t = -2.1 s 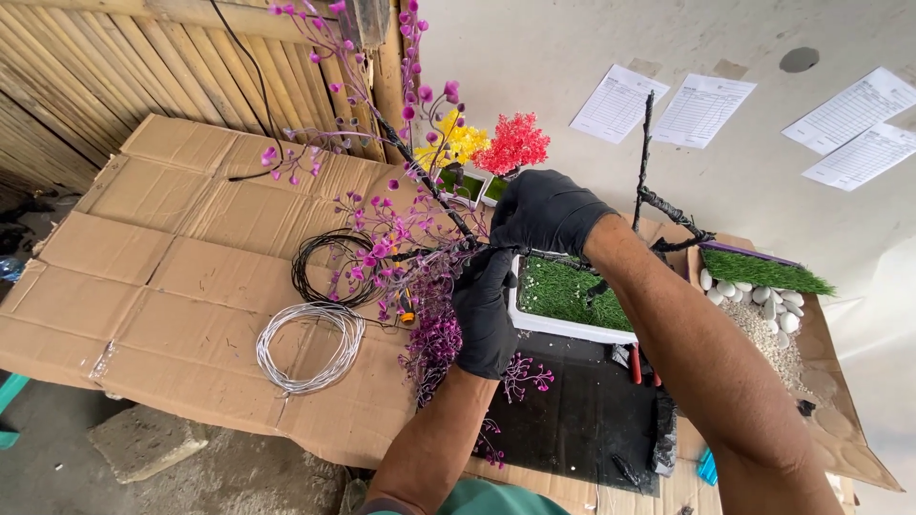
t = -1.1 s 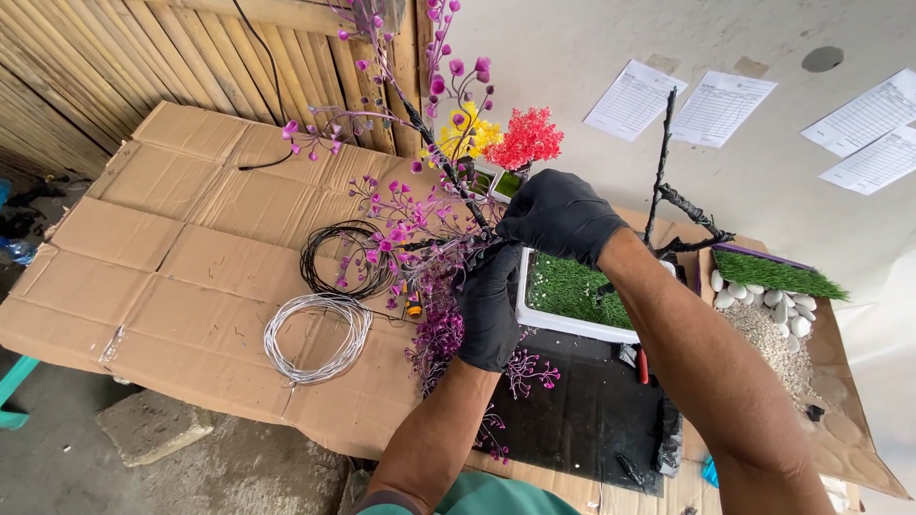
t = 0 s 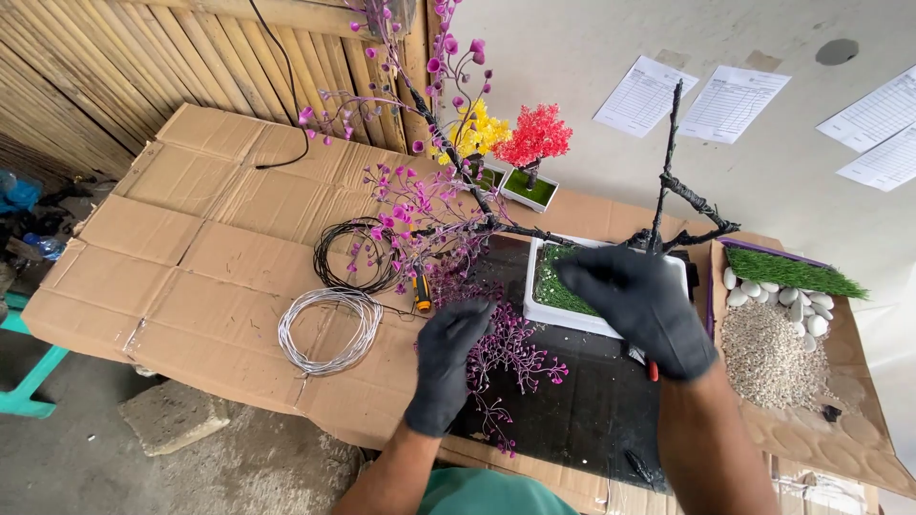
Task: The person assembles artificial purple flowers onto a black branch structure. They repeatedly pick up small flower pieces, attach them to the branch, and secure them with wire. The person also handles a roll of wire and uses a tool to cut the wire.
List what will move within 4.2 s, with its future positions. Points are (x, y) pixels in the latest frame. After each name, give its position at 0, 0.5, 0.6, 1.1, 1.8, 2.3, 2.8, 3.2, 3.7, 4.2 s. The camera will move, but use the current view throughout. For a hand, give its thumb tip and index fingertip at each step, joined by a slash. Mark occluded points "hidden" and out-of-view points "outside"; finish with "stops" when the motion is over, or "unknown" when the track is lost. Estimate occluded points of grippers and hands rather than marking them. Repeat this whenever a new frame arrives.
left hand: (490, 313)/(484, 298) (453, 390)/(446, 357) (463, 381)/(459, 348) (487, 385)/(487, 371) (488, 397)/(482, 377) (500, 387)/(496, 380) (517, 356)/(523, 344) (510, 357)/(510, 352) (516, 373)/(517, 374) (533, 388)/(540, 369)
right hand: (555, 273)/(559, 254) (568, 431)/(559, 408) (558, 435)/(550, 419) (544, 397)/(544, 376) (547, 378)/(550, 365) (527, 368)/(532, 364) (541, 363)/(544, 362) (544, 360)/(549, 357) (531, 378)/(532, 371) (547, 389)/(546, 395)

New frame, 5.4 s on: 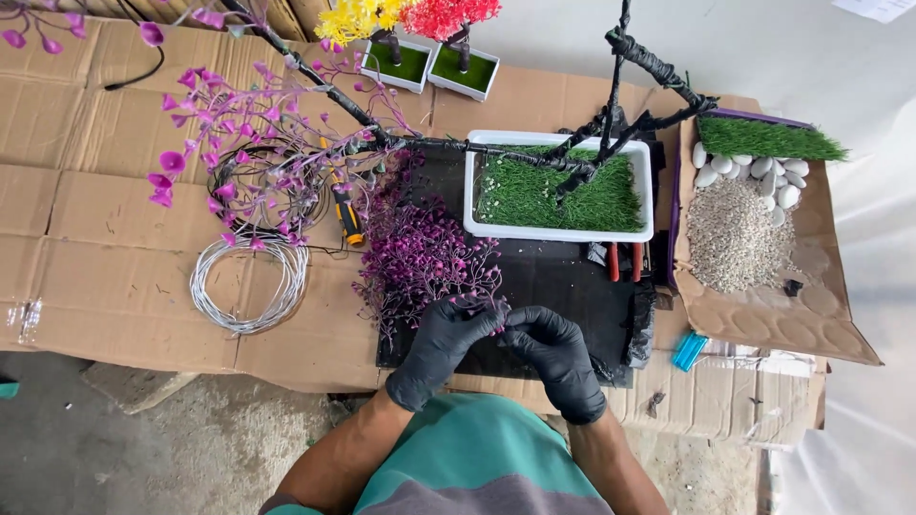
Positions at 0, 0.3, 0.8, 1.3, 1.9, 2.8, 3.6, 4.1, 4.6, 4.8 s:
small purple flower sprig: (484, 298) (474, 296) (468, 294) (459, 275) outside (423, 67) (409, 69) (403, 69) (404, 100) (408, 100)
left hand: (515, 309)/(508, 309) (479, 286)/(477, 307) (490, 302)/(487, 295) (486, 287)/(482, 277) (454, 176)/(445, 150) (470, 153)/(461, 150) (470, 152)/(461, 150) (469, 157)/(463, 155) stops
right hand: (499, 332)/(501, 322) (506, 320)/(500, 320) (499, 326)/(500, 320) (498, 312)/(488, 303) (427, 86)/(438, 79) (441, 119)/(449, 109) (432, 122)/(448, 112) (436, 123)/(446, 108) (428, 127)/(446, 121) (433, 125)/(448, 120)

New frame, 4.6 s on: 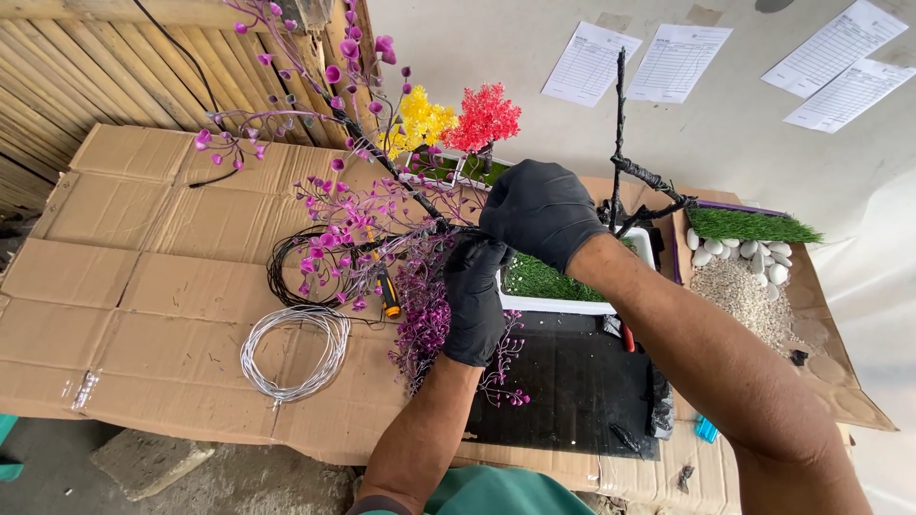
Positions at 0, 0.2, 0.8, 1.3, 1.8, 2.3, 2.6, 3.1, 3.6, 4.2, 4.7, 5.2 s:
small purple flower sprig: (461, 197) (463, 198) (473, 178) (468, 157) (465, 176) (458, 177) (454, 176) (451, 175) (448, 176) (441, 181) (435, 190) (440, 190)
right hand: (479, 217)/(491, 212) (482, 215)/(492, 211) (484, 214)/(491, 207) (497, 200)/(493, 195) (486, 208)/(492, 204) (483, 207)/(491, 203) (485, 213)/(493, 206) stops

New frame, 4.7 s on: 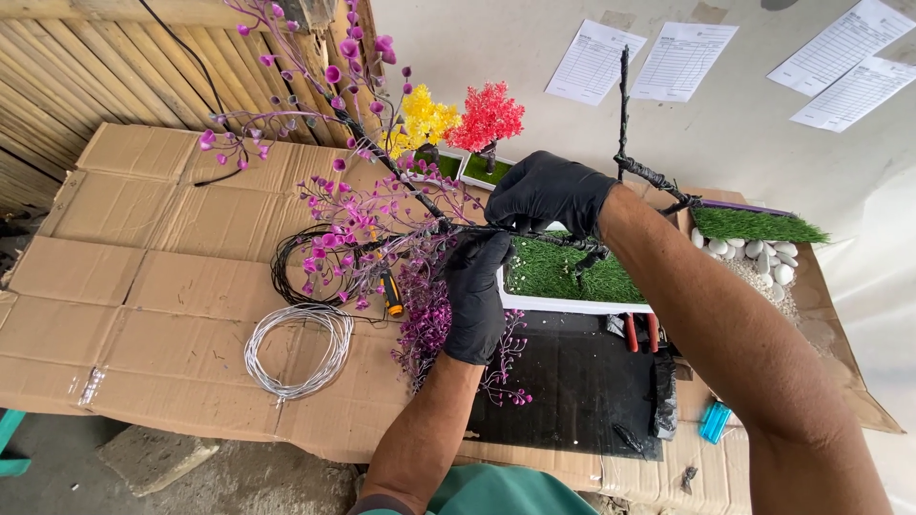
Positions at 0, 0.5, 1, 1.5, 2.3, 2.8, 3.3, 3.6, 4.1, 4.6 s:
small purple flower sprig: (437, 189) (442, 189) (434, 202) (433, 209) (444, 202) (447, 184) (447, 182) (450, 183) (443, 189) (442, 198)
left hand: (509, 234)/(500, 232) (508, 235)/(502, 237) (507, 234)/(501, 239) (506, 235)/(501, 238) (507, 235)/(498, 237) (484, 238)/(468, 234) (474, 239)/(460, 228) (473, 245)/(463, 235) (478, 252)/(467, 240) (455, 229)/(472, 222)
right hand: (485, 216)/(490, 211) (485, 215)/(493, 210) (473, 224)/(483, 213) (477, 221)/(483, 211) (486, 221)/(494, 209) (463, 193)/(459, 166) (461, 188)/(472, 162) (465, 183)/(473, 164) (481, 164)/(479, 139) (506, 201)/(505, 186)

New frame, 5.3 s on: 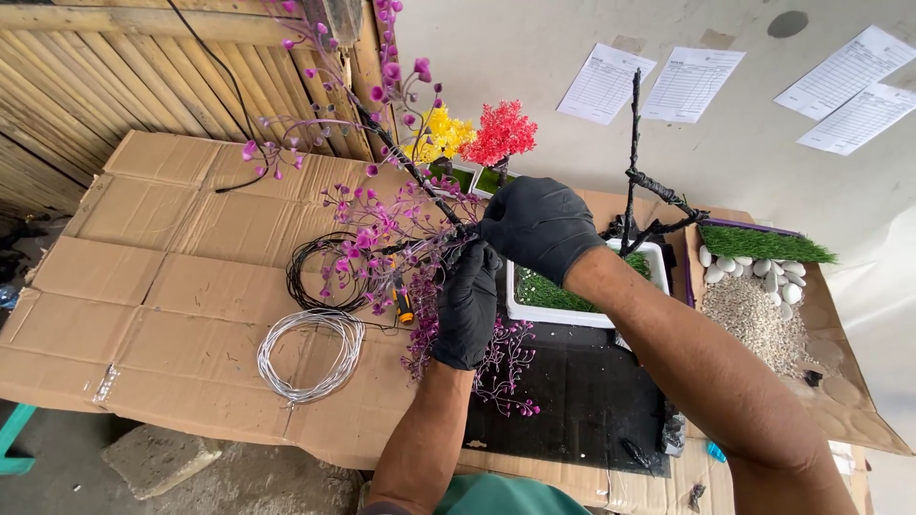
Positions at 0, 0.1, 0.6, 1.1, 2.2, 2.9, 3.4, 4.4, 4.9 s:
left hand: (489, 257)/(500, 250) (485, 254)/(499, 253) (479, 249)/(479, 250) (484, 246)/(470, 250) (488, 256)/(486, 244) (476, 258)/(488, 245) (505, 256)/(502, 245) (457, 242)/(462, 223) (448, 247)/(465, 232)

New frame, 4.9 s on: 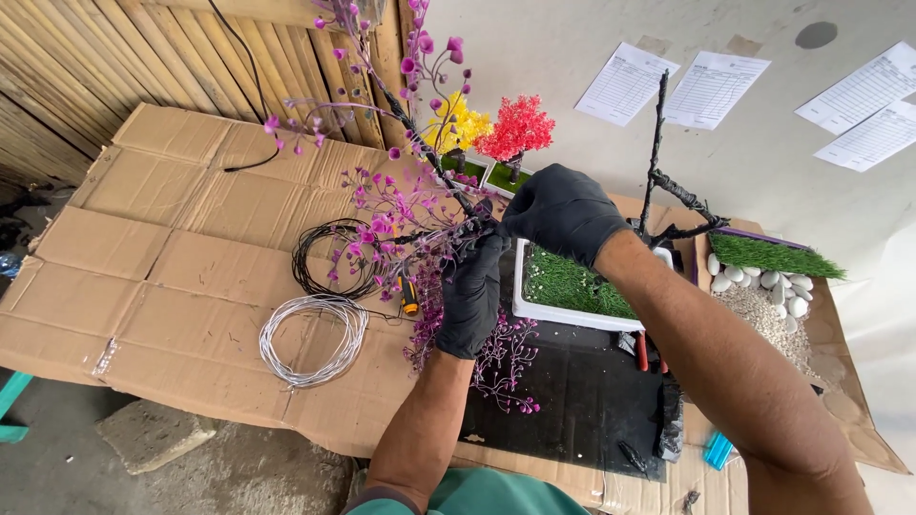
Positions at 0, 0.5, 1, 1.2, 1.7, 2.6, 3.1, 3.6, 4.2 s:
small purple flower sprig: (455, 236) (456, 237) (458, 243) (460, 241) (457, 230) (485, 211) (491, 205) (492, 202) (485, 190)
left hand: (461, 239)/(479, 225) (474, 222)/(492, 211) (476, 227)/(492, 212) (477, 231)/(492, 215) (488, 240)/(500, 222) (506, 242)/(495, 234) (503, 242)/(499, 237) (506, 239)/(504, 235) (505, 239)/(496, 233)
right hand: (498, 225)/(507, 219) (493, 225)/(501, 214) (500, 226)/(500, 219) (500, 226)/(499, 219) (507, 225)/(508, 215) (518, 220)/(521, 212) (515, 225)/(525, 221) (514, 225)/(523, 223) (518, 218)/(524, 214)

